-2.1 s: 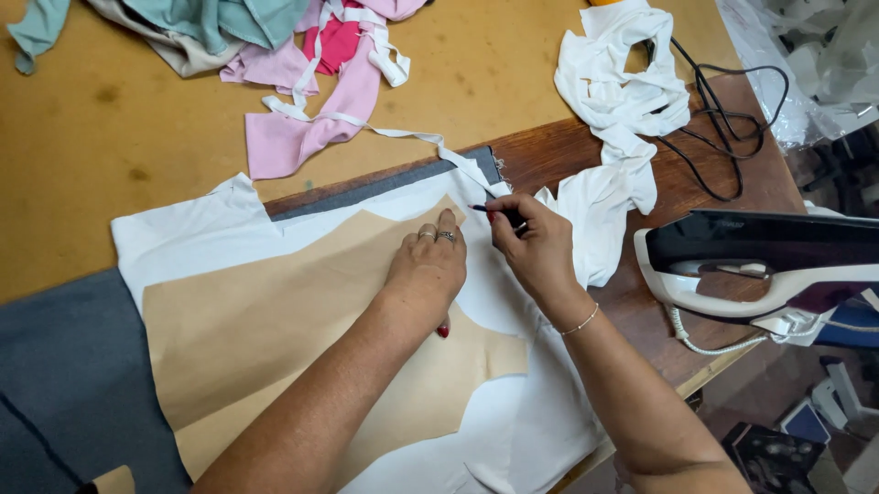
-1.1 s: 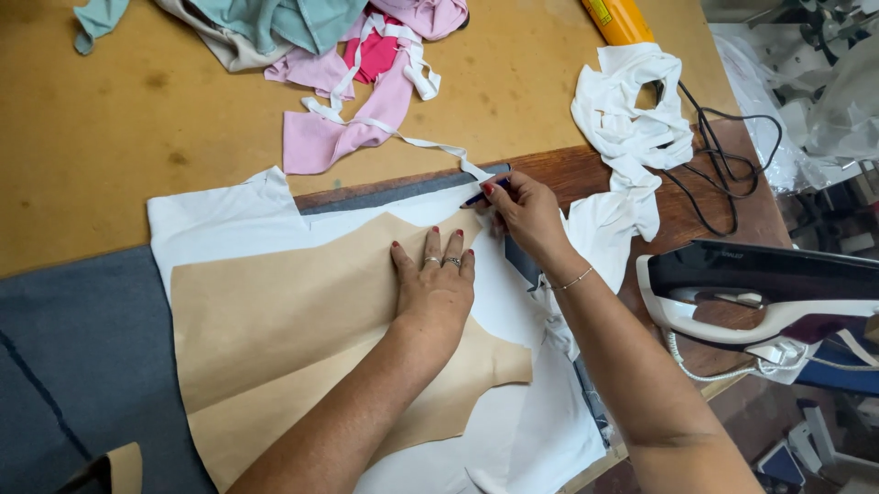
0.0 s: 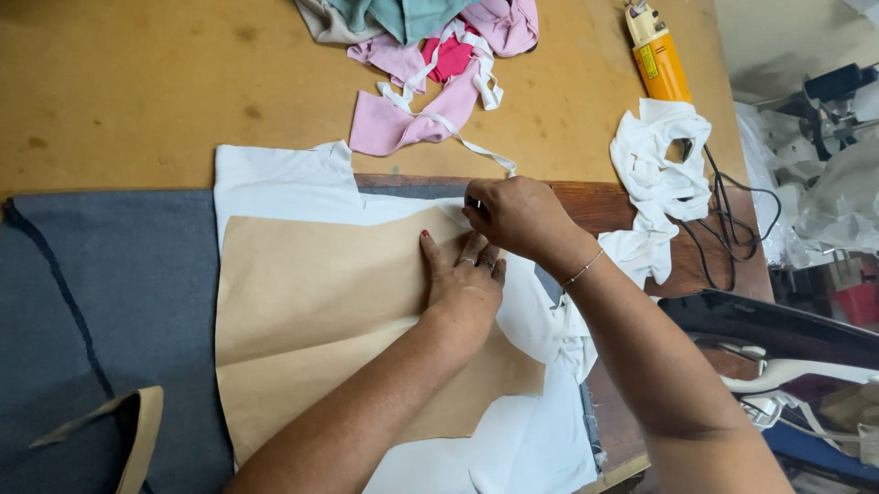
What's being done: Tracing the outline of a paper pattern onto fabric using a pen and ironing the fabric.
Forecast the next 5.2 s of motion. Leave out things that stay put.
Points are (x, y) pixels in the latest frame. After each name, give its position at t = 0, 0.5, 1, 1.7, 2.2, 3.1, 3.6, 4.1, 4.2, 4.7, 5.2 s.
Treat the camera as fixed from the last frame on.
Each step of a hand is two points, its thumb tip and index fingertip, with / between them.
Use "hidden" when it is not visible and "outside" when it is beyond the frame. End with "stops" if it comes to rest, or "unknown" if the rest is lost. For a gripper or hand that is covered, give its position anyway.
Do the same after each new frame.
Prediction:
dark blue pencil: (474, 204) (448, 187) (510, 203) (505, 236) (432, 218) (443, 209) (409, 221) (306, 216) (292, 219) (279, 222) (312, 224)
left hand: (461, 311)/(500, 265) (456, 302)/(502, 264) (473, 306)/(500, 265) (466, 338)/(453, 259) (465, 339)/(451, 262) (467, 338)/(451, 261) (467, 337)/(451, 263) (467, 344)/(436, 281) (468, 346)/(432, 276) (475, 343)/(433, 283) (450, 337)/(440, 293)
right hand: (471, 211)/(485, 211) (444, 191)/(452, 191) (511, 208)/(502, 194) (473, 283)/(489, 245) (453, 219)/(440, 212) (462, 214)/(449, 206) (435, 219)/(420, 209) (330, 225)/(316, 211) (316, 227)/(301, 213) (311, 237)/(293, 222) (351, 232)/(327, 224)

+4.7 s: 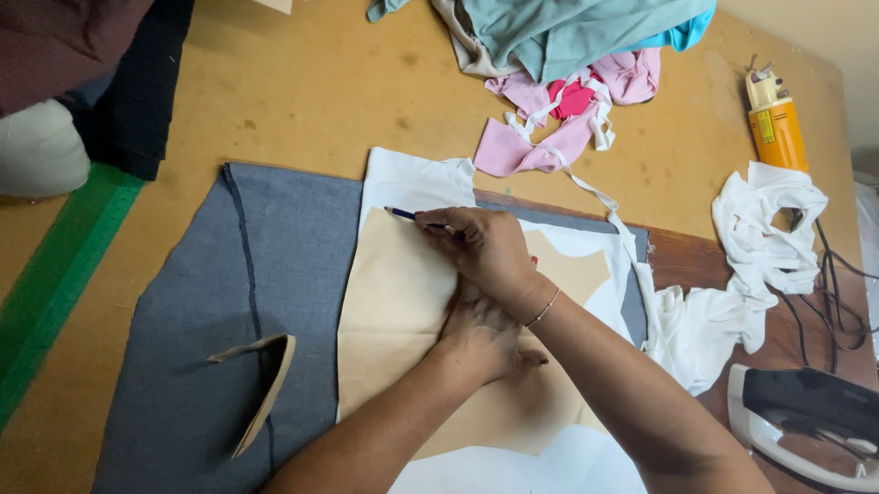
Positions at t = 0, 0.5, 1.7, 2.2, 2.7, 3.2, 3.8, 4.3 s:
dark blue pencil: (409, 215) (433, 222) (524, 237) (542, 361) (540, 377) (530, 388) (395, 487) (393, 489)
left hand: (567, 358)/(530, 295) (538, 349)/(533, 307) (548, 357)/(542, 280) (549, 356)/(544, 283) (534, 335)/(546, 286) (487, 400)/(518, 357) (482, 410)/(522, 370) (480, 415)/(520, 372)
right hand: (432, 234)/(421, 217) (464, 236)/(447, 224) (553, 244)/(539, 236) (554, 359)/(550, 350) (549, 382)/(546, 375) (546, 389)/(547, 386) (433, 484)/(410, 477) (427, 483)/(406, 483)

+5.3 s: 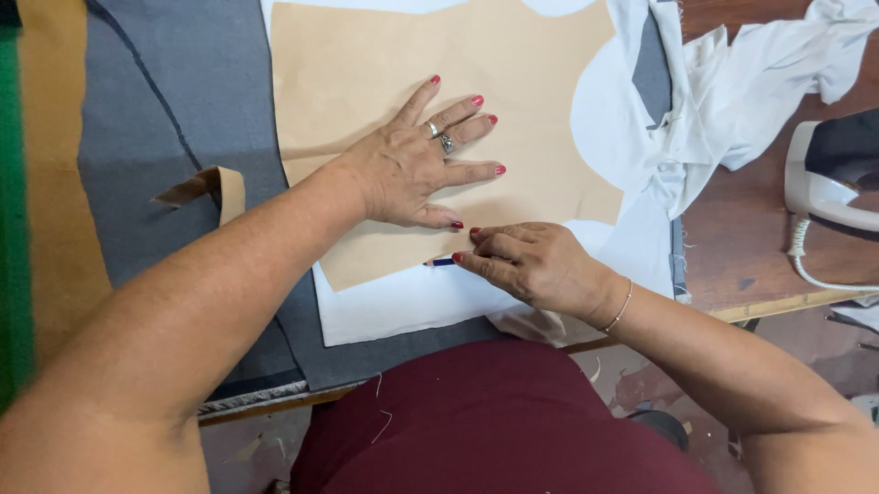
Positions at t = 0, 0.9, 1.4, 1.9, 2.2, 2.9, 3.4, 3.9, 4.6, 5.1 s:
dark blue pencil: (445, 262) (499, 248) (537, 252) (578, 256) (531, 265) (575, 241) (563, 241) (567, 230) (611, 216) (627, 239)
left hand: (458, 225)/(499, 173) (456, 224)/(498, 171) (456, 224)/(499, 170) (457, 224)/(499, 171) (457, 225)/(498, 169) (528, 240)/(567, 201) (531, 248)/(577, 200) (520, 254)/(585, 198) (520, 251)/(592, 196) (519, 249)/(592, 194)
right hand: (479, 260)/(458, 257) (532, 251)/(518, 245) (569, 261)/(557, 251) (607, 257)/(594, 243) (560, 255)/(544, 246) (606, 241)/(592, 237) (588, 238)/(573, 235) (598, 225)/(579, 224) (643, 220)/(627, 214) (657, 247)/(644, 238)

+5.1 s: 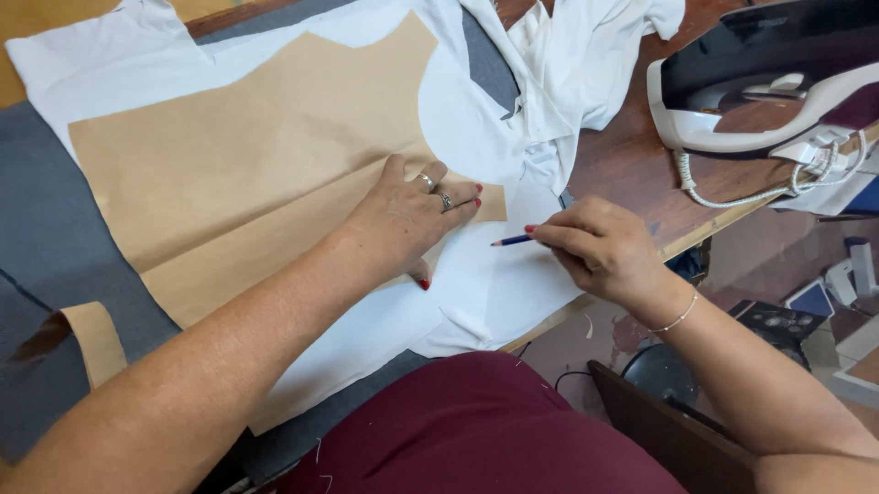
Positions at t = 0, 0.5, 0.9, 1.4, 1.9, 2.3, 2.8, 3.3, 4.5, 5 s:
dark blue pencil: (516, 240) (453, 256) (535, 213) (515, 204) (512, 233) (515, 206) (459, 165) (482, 182) (479, 17) (454, 37)
left hand: (420, 281)/(472, 206) (423, 284)/(473, 205) (401, 276)/(482, 207) (390, 268)/(484, 210) (394, 264)/(482, 210) (404, 272)/(485, 213) (424, 281)/(449, 189) (422, 281)/(450, 183) (461, 263)/(433, 164) (373, 156)/(422, 74)
right hand: (547, 239)/(529, 235) (482, 240)/(469, 246) (551, 228)/(538, 208) (526, 226)/(522, 207) (513, 263)/(514, 241) (530, 224)/(525, 200) (481, 179)/(469, 161) (505, 196)/(494, 181) (480, 27)/(484, 16) (468, 52)/(465, 35)

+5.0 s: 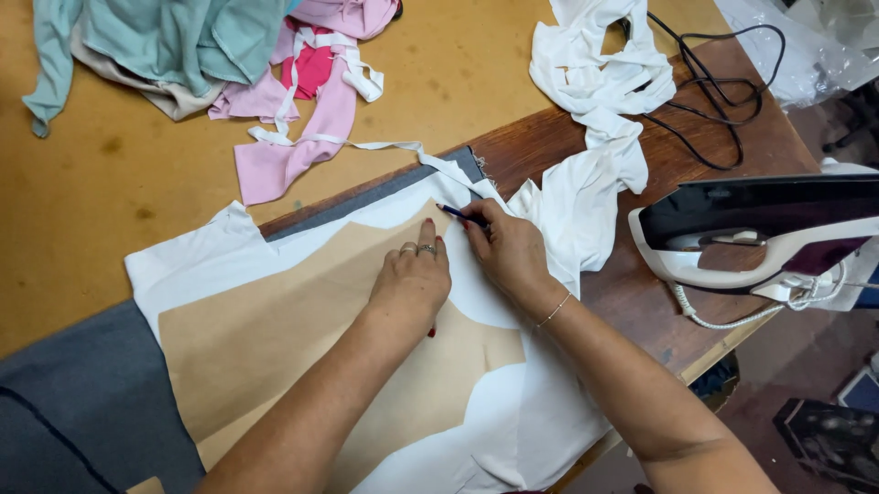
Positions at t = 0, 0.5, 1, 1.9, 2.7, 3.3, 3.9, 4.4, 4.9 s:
dark blue pencil: (460, 214) (452, 209) (482, 236) (469, 289) (485, 290) stops
left hand: (398, 312)/(436, 243) (406, 294)/(447, 224) (404, 289)/(439, 229) (404, 427)/(331, 376) (432, 439)/(368, 382) (429, 442)/(375, 382) (429, 444)/(375, 385) (388, 383)/(340, 354) (390, 394)/(329, 349)
right hand: (472, 224)/(469, 212) (464, 219)/(456, 210) (493, 258)/(476, 248) (452, 318)/(467, 292) (471, 315)/(482, 293) (474, 305)/(487, 284) (476, 312)/(488, 289) stops

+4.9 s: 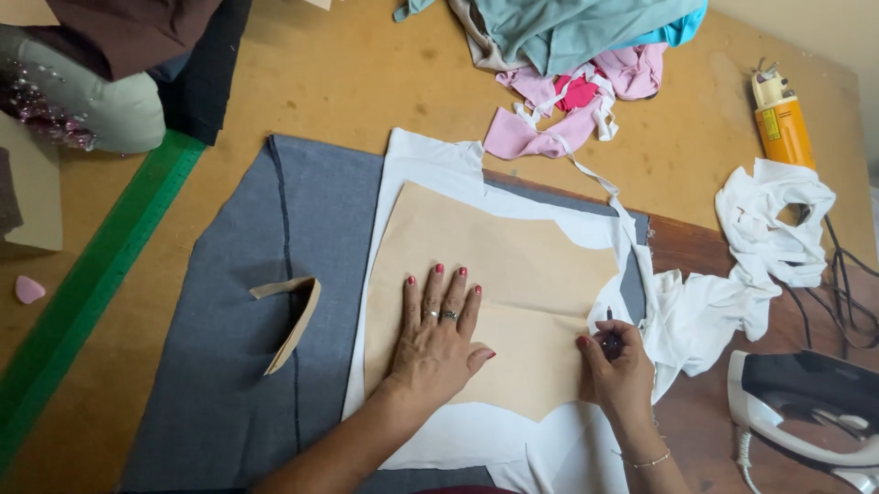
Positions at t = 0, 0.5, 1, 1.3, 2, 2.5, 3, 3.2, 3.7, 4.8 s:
dark blue pencil: (610, 327) (613, 323) (606, 327) (605, 325) (608, 295) (360, 382) (387, 385) (380, 387) (349, 332) (376, 251)
left hand: (492, 353)/(479, 287) (495, 350)/(477, 285) (492, 351)/(475, 286) (492, 352)/(475, 286) (480, 345)/(472, 285) (390, 380)/(394, 346) (368, 389)/(376, 357) (374, 364)/(384, 342) (493, 358)/(462, 320) (498, 359)/(474, 290)
right hand: (586, 340)/(601, 331) (588, 338)/(605, 331) (581, 338)/(600, 330) (580, 339)/(599, 328) (611, 308)/(605, 306) (368, 355)/(359, 346) (421, 321)/(434, 280) (393, 316)/(401, 285) (352, 323)/(342, 323) (396, 235)/(381, 243)

